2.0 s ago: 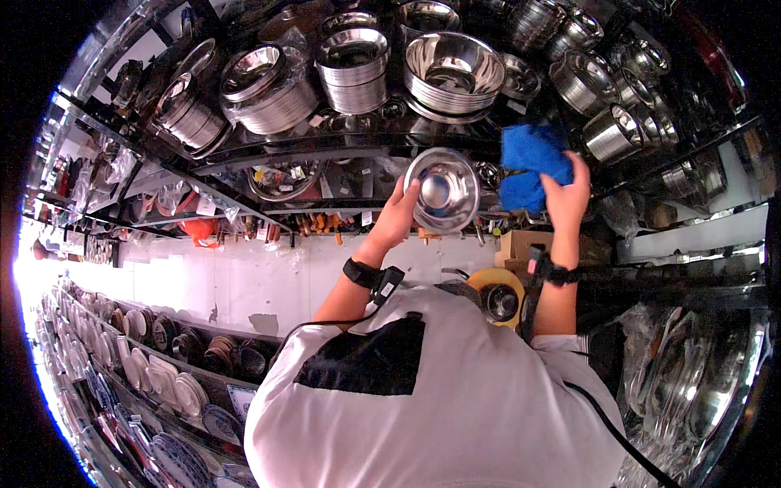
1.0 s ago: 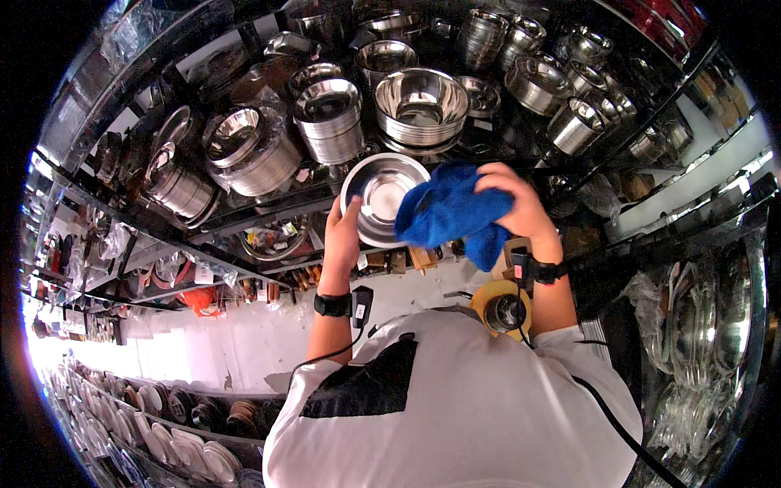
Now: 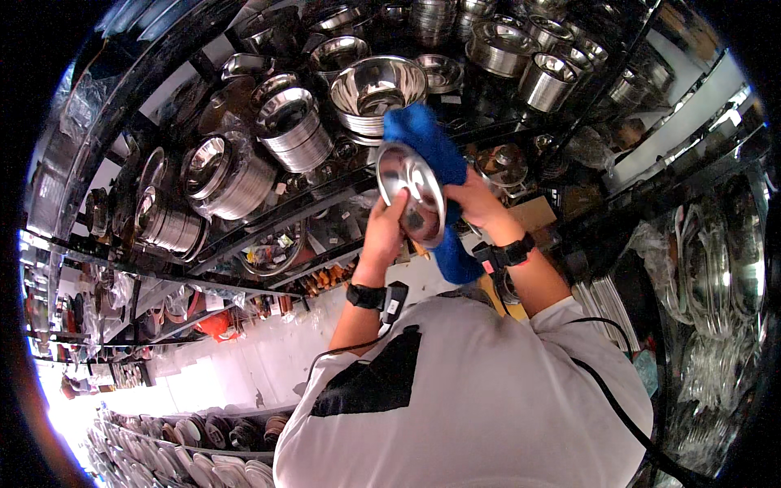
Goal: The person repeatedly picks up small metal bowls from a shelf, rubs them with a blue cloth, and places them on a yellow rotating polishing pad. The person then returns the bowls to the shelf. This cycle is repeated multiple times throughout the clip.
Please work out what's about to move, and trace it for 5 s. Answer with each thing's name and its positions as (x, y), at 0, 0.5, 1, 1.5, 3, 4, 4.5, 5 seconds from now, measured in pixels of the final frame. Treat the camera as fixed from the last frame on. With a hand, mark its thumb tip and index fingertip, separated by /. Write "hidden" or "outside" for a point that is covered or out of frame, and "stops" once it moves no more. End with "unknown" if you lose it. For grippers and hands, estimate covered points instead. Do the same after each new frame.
blue cloth: (437, 165) (446, 205) (442, 187) (417, 165) (492, 122) stops
small steel bowl: (411, 194) (388, 180) (404, 191) (422, 209) (465, 111) (432, 70) stops
left hand: (400, 192)/(406, 186) (365, 180)/(371, 175) (381, 185)/(386, 180) (398, 190)/(404, 185) (449, 124)/(454, 118) (427, 141)/(416, 136) (433, 139)/(426, 133) (473, 177)/(478, 170)
right hand: (438, 191)/(429, 169) (447, 206)/(438, 190) (433, 205)/(426, 178) (441, 210)/(433, 182) (498, 107)/(490, 102) (453, 69)/(454, 65) (452, 78)/(454, 74) (520, 197)/(514, 203)

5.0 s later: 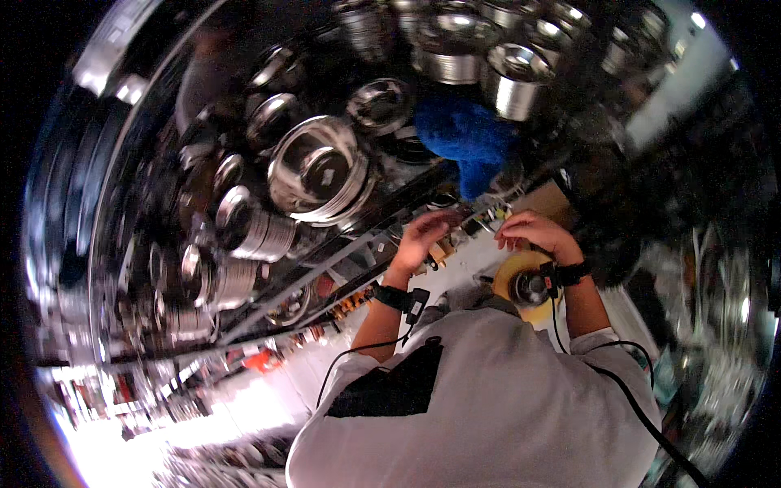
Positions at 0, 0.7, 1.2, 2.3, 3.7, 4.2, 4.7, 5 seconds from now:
blue cloth: (466, 138) (466, 138) (466, 138) (466, 138) (466, 138) (454, 145) (419, 164) (414, 203)
small steel bowl: (528, 288) (528, 288) (528, 288) (530, 291) (434, 209) (406, 219) (419, 190) (411, 197)
left hand: (446, 226)/(452, 213) (500, 288)/(498, 288) (506, 289)/(509, 284) (516, 291)/(515, 284) (411, 219)/(428, 215) (381, 235)/(386, 224) (415, 205)/(397, 187) (379, 208)/(375, 197)
right hand: (505, 234)/(500, 240) (525, 327)/(529, 325) (540, 306)/(544, 303) (538, 307)/(543, 304) (481, 164)/(483, 128) (464, 145)/(458, 122) (435, 205)/(419, 180) (447, 234)/(423, 232)

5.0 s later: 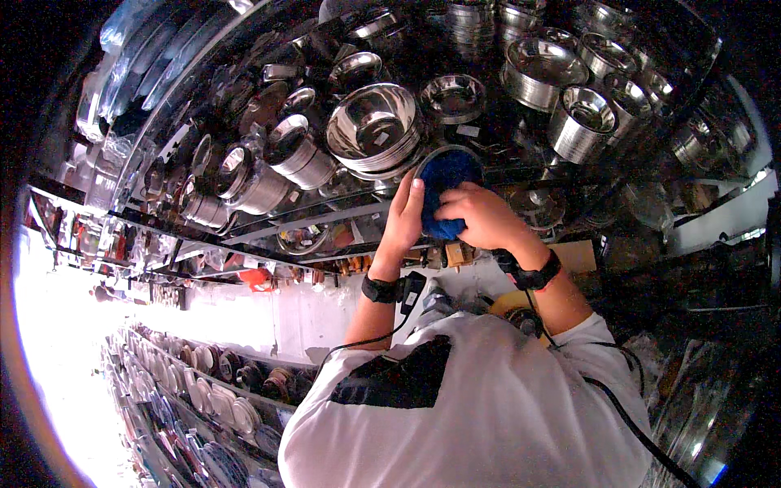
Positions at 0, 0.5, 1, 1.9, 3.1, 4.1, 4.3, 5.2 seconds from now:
blue cloth: (447, 189) (521, 161) (472, 177) (466, 247) (493, 196) (533, 108) (517, 134) (517, 156)
small steel bowl: (447, 183) (449, 188) (455, 212) (439, 187) (444, 196) (441, 186) (442, 182) (474, 100)
left hand: (414, 179)/(416, 170) (411, 187)/(414, 181) (437, 185)/(435, 180) (414, 175)/(411, 161) (430, 201)/(431, 191) (408, 200)/(410, 191) (410, 199)/(413, 190) (410, 193)/(400, 180)
right hand: (463, 229)/(443, 217) (534, 183)/(543, 154) (481, 204)/(474, 178) (469, 218)/(460, 192) (490, 213)/(485, 184) (526, 113)/(532, 92) (515, 138)/(523, 116) (499, 113)/(508, 105)

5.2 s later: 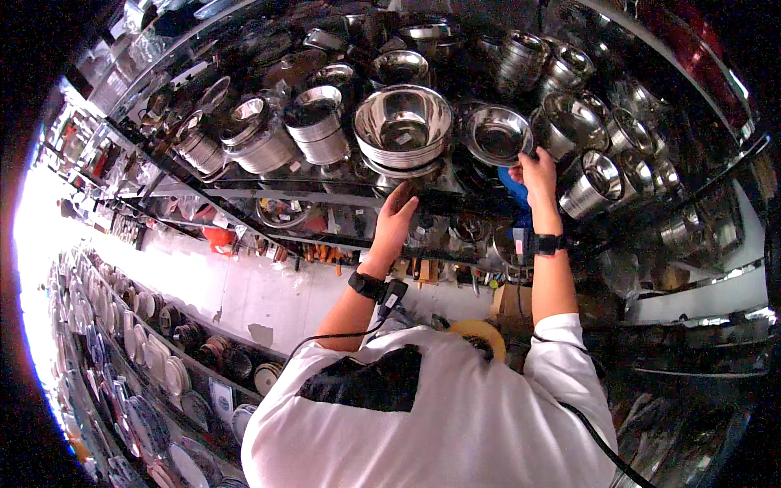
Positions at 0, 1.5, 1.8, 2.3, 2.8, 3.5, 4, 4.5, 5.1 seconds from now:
small steel bowl: (499, 134) (484, 125) stops
small steel bowl: (475, 351) (475, 351) (475, 351) (475, 351) (475, 351) (475, 350) (480, 285) (438, 253) (394, 217)
left hand: (416, 200)/(408, 185) (459, 282)/(458, 284) (449, 316)/(446, 315) (436, 342)/(439, 338) (444, 353)/(449, 353) (455, 348)/(459, 348) (451, 299)/(455, 285) (420, 253)/(433, 254) (376, 212)/(393, 206)
right hand: (519, 153)/(528, 149) (476, 355)/(476, 355) (451, 390)/(455, 387) (467, 379)/(468, 379) (470, 374)/(474, 370) (469, 372)/(479, 362) (494, 318)/(498, 306) (482, 284)/(469, 267) (522, 190)/(539, 179)

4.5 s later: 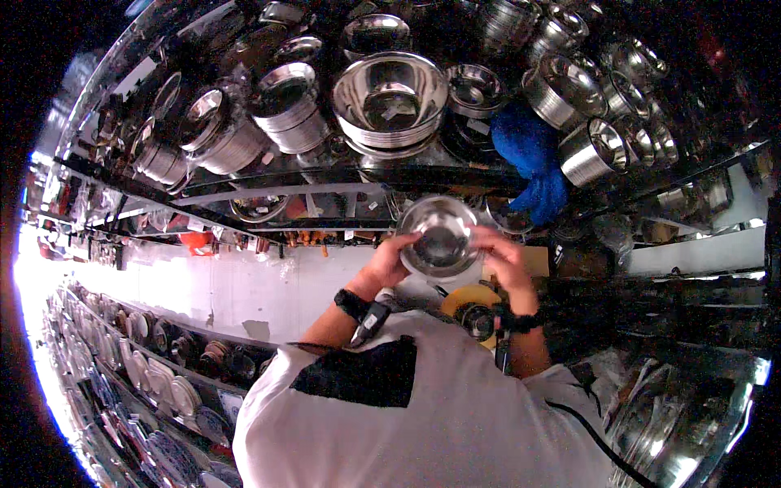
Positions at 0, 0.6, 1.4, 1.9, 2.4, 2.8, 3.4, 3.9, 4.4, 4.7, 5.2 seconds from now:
blue cloth: (531, 156) (516, 148) (407, 230) (458, 207) (411, 236) (422, 226) (468, 192) (428, 200) (445, 189) (484, 199) (549, 142)
small steel bowl: (439, 237) (392, 203) (392, 221) (389, 203) (389, 211) (390, 201) (400, 203) (405, 221) (406, 211) (423, 202) (443, 183)
left hand: (418, 237)/(431, 234) (367, 201)/(382, 189) (383, 216)/(387, 190) (366, 211)/(366, 179) (376, 228)/(386, 186) (368, 224)/(373, 177) (371, 212)/(370, 182) (394, 200)/(399, 191) (395, 196)/(401, 200) (397, 191)/(406, 196) (405, 196)/(412, 193)
right hand: (488, 262)/(473, 245) (519, 159)/(534, 145) (402, 262)/(395, 236) (471, 215)/(499, 166) (411, 240)/(392, 216) (432, 218)/(443, 193) (472, 204)/(485, 175) (439, 210)/(437, 180) (438, 225)/(439, 198) (476, 222)/(483, 200) (568, 144)/(583, 126)

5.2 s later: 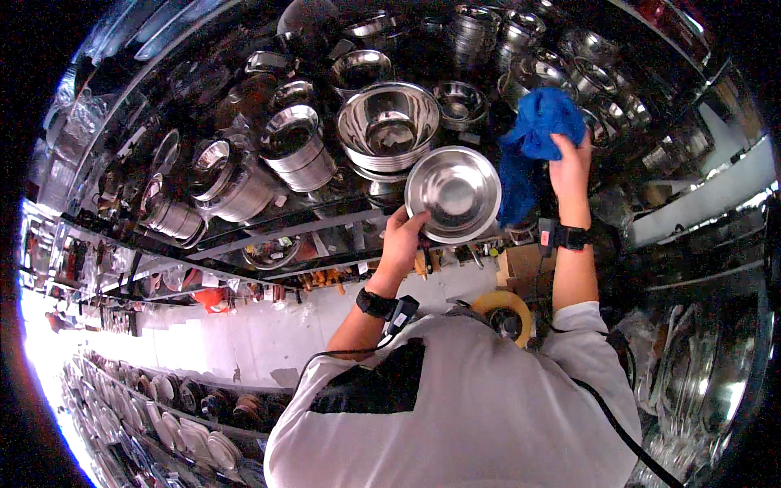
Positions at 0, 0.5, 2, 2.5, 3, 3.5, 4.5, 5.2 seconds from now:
blue cloth: (537, 137) (510, 166) stops
small steel bowl: (453, 194) (481, 150) (451, 108) stops
small steel bowl: (503, 323) (503, 323) (503, 323) (503, 323) (503, 323) (503, 323) (502, 326) (488, 282)
left hand: (421, 212)/(426, 209) (464, 175)/(462, 167) (445, 185)/(436, 172) (443, 185)/(438, 171) (480, 256)/(483, 253) (475, 316)/(473, 313) (488, 330)/(486, 321) (463, 273)/(456, 259)
right hand: (554, 134)/(563, 115) (523, 162)/(522, 154) (473, 114)/(476, 110) (498, 137)/(490, 132) (519, 345)/(517, 343) (513, 353)/(513, 347) (516, 340)/(513, 340) (512, 299)/(510, 292)

